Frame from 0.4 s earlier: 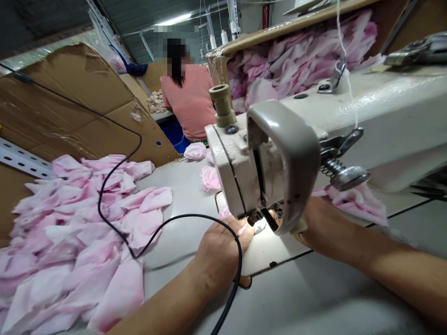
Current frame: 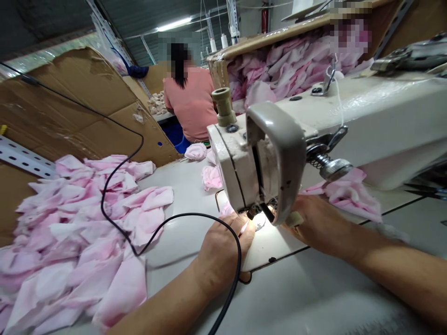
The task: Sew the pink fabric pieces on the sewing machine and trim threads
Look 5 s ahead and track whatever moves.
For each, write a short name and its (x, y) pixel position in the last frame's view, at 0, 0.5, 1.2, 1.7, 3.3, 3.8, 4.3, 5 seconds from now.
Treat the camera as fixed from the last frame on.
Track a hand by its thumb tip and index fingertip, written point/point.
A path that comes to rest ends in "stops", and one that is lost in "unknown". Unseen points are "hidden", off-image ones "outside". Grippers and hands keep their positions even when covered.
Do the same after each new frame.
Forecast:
small pink fabric piece: (239, 216) (239, 215) (241, 219) (245, 224) (244, 220) (243, 220) (251, 226) (250, 224)
thin metal tweezers: hidden hidden (262, 225) (258, 232) (269, 232) (268, 231) (268, 229) (260, 229)
left hand: (253, 254)/(259, 227) (249, 244)/(256, 231) (242, 226)/(240, 227) (239, 225)/(240, 232) (250, 245)/(265, 236) (256, 241)/(266, 233) (241, 239)/(252, 242) (238, 231)/(249, 230)
right hand: (288, 214)/(290, 228) (286, 211)/(290, 225) (286, 220)/(293, 229) (270, 226)/(273, 236) (278, 229)/(293, 239) unknown

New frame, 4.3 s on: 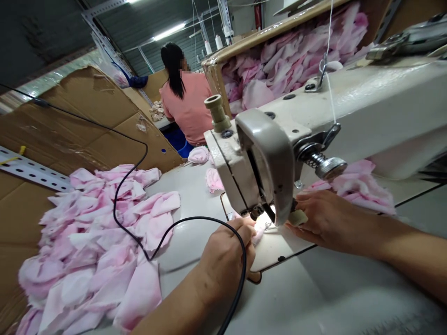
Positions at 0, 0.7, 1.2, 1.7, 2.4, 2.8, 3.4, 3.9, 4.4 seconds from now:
small pink fabric piece: (257, 226) (256, 223) (255, 222) (255, 222) (258, 222) (257, 222) (258, 221) (259, 223) (250, 219)
left hand: (248, 240)/(259, 242) (245, 232)/(256, 230) (267, 261)/(262, 235) (258, 246)/(264, 241) (256, 250)/(264, 235) (255, 236)/(261, 230) (258, 233)/(263, 229) (260, 244)/(268, 235) (262, 261)/(266, 234)
right hand: (286, 221)/(298, 230) (281, 225)/(296, 235) (289, 216)/(299, 226) (285, 220)/(292, 228) (289, 216)/(299, 228) (296, 217)/(307, 228) (297, 214)/(306, 225) (295, 215)/(301, 226) (293, 215)/(293, 224)

